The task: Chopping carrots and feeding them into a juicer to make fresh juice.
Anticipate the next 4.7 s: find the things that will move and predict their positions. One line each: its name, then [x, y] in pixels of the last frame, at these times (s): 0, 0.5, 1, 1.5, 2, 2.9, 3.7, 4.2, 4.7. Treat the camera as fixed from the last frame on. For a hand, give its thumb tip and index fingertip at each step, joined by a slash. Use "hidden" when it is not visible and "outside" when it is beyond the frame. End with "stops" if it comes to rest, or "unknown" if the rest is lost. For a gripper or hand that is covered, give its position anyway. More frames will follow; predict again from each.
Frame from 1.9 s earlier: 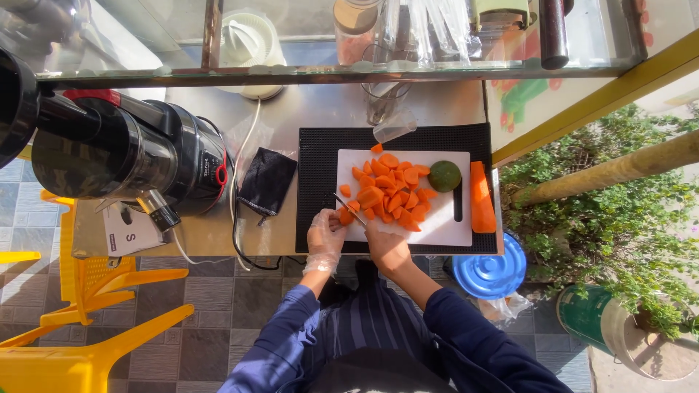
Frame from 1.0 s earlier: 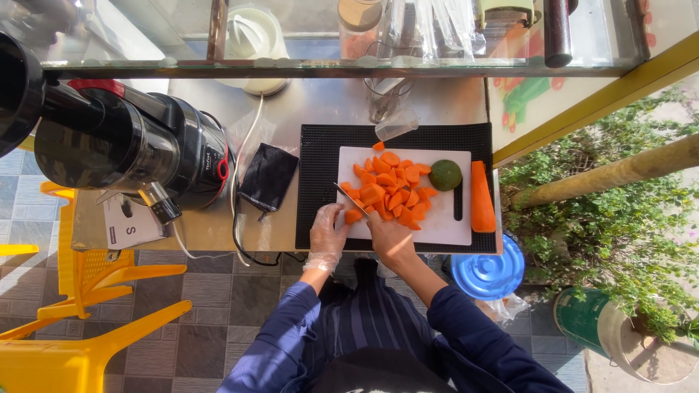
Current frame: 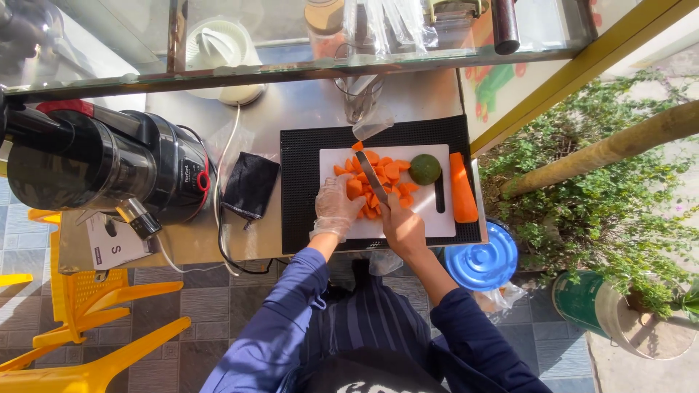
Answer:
kitchen knife with wooden handle: [379, 189] [347, 218] [348, 208] [347, 219] [344, 221] [338, 219] [344, 215] [342, 223] [340, 214]
carrot chunk: [354, 188] [299, 191] [331, 215] [332, 218] [331, 221] [330, 221] [325, 214] [326, 219] [328, 220]
left hand: [363, 199]/[349, 176] [304, 195]/[294, 186] [339, 222]/[325, 211] [340, 225]/[328, 213] [333, 228]/[325, 216] [338, 223]/[327, 217] [333, 221]/[322, 208] [329, 224]/[324, 215] [334, 222]/[330, 220]
right hand: [381, 206]/[389, 203] [352, 236]/[359, 232] [352, 224]/[360, 222] [360, 247]/[363, 224] [357, 238]/[358, 230] [352, 239]/[352, 227] [351, 229]/[358, 230] [356, 244]/[356, 236] [346, 229]/[352, 226]

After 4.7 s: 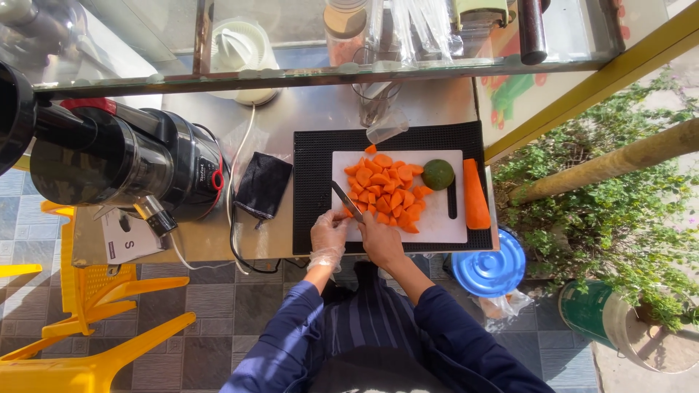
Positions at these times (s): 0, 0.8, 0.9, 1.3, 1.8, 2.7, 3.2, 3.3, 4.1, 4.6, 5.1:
kitchen knife with wooden handle: [354, 211] [508, 206] [510, 211] [486, 190] [352, 213] [352, 204] stops
long peeled carrot: [475, 195] [476, 187] [471, 185] [450, 194] [332, 211] [331, 215] [334, 211] [334, 215] [332, 211] [330, 207] [334, 213]
left hand: [348, 219]/[343, 216] [489, 210]/[457, 183] [484, 207]/[454, 186] [448, 202]/[445, 192] [344, 217]/[331, 210] [334, 236]/[327, 205] [335, 228]/[334, 201] [336, 228]/[334, 201] [329, 230]/[323, 203] [344, 224]/[323, 201] [333, 231]/[323, 206]
right hand: [359, 226]/[366, 223] [506, 223]/[511, 226] [508, 228]/[512, 231] [484, 208]/[488, 208] [358, 228]/[363, 224] [363, 233]/[368, 218] [363, 225]/[362, 215] [362, 222]/[363, 217] [357, 219]/[363, 218] stops

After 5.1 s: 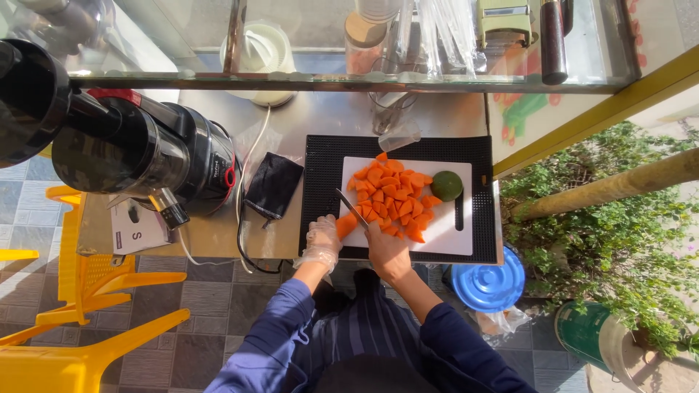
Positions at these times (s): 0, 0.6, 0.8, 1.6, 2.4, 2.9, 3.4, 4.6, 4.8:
left hand: [341, 243]/[333, 216] [356, 238]/[332, 223] [357, 243]/[333, 222] [350, 240]/[329, 222] [358, 240]/[344, 215] [356, 234]/[341, 213] [351, 229]/[343, 218] [349, 237]/[342, 221] [356, 239]/[341, 229]
right hand: [368, 233]/[376, 233] [364, 241]/[371, 240] [366, 247]/[367, 236] [364, 237]/[369, 235] [370, 232]/[379, 229] [374, 229]/[382, 230] [373, 257]/[374, 244] [375, 251]/[373, 238] [365, 237]/[372, 232]

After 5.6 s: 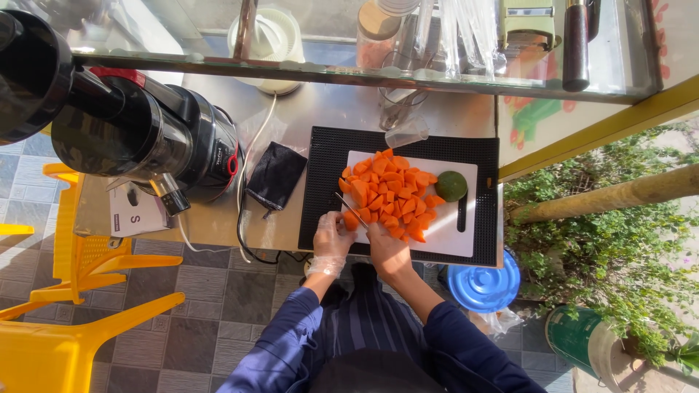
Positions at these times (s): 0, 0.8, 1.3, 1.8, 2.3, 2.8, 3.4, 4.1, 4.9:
kitchen knife with wooden handle: [359, 218] [361, 227] [398, 215] [362, 229] [365, 224] [366, 228] [356, 228] [362, 216] [410, 199]
thick carrot chunk: hidden hidden [354, 181] [325, 216] [348, 223] [350, 224] [344, 230] [350, 229] hidden
left hand: [355, 235]/[345, 216] [354, 233]/[350, 228] [369, 185]/[348, 167] [326, 217]/[314, 213] [356, 232]/[339, 217] [357, 233]/[341, 215] [344, 241]/[336, 231] [347, 239]/[344, 220] [338, 204]/[338, 199]
right hand: [370, 237]/[374, 236] [372, 240]/[377, 236] [403, 233]/[412, 236] [370, 244]/[376, 244] [376, 242]/[379, 240] [379, 252]/[380, 244] [371, 243]/[371, 240] [370, 237]/[377, 236] [410, 221]/[418, 223]

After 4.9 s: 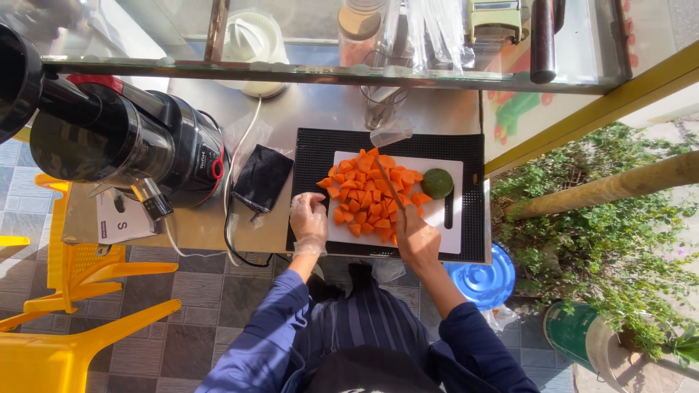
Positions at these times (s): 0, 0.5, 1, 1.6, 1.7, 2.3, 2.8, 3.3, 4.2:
kitchen knife with wooden handle: [394, 194] [454, 186] [432, 203] stops
black slow juicer: [114, 136] [114, 136] [114, 136] [145, 166] [160, 166] [186, 181] [226, 169] [210, 161] [142, 161]
white and purple glove box: [126, 214] [126, 214] [126, 214] [126, 214] [126, 214] [126, 214] [126, 214] [126, 214] [88, 180]
left hand: [324, 202]/[324, 197] [348, 182]/[339, 176] [273, 197]/[273, 189] [87, 209]/[94, 196] [71, 201]/[96, 183] [108, 205]/[141, 178] [132, 194]/[174, 173] [120, 189]/[131, 180] [19, 191]/[35, 162]
right hand: [395, 216]/[402, 218] [453, 212]/[465, 193] [383, 182]/[388, 159] [210, 125]/[205, 114] [221, 126]/[222, 124] [259, 120]/[261, 115] [291, 121]/[292, 112] [235, 164]/[242, 156] [1, 221]/[50, 184]

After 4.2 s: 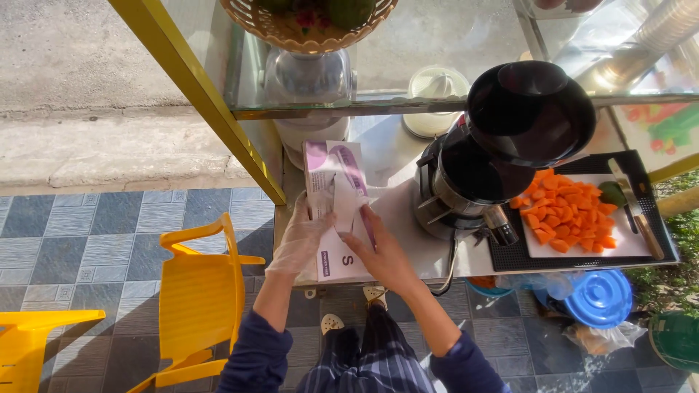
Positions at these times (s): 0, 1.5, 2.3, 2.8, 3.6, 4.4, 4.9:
white and purple glove box: [340, 210] [441, 84] stops
white juicer with clear lid: [309, 96] [307, 131] [324, 163] [332, 214] [350, 200] [331, 212] [325, 211]
left hand: [335, 214]/[320, 190] [293, 171]/[285, 163] [282, 189]/[283, 184] [310, 267]/[294, 249] [303, 240]/[309, 240] [260, 234]/[257, 231] [312, 251]/[306, 236]
right hand: [348, 238]/[366, 206] [340, 168]/[351, 149] [381, 140]/[359, 139] [397, 186]/[367, 179] [407, 231]/[395, 221] [403, 261]/[418, 235] [456, 254]/[444, 240]

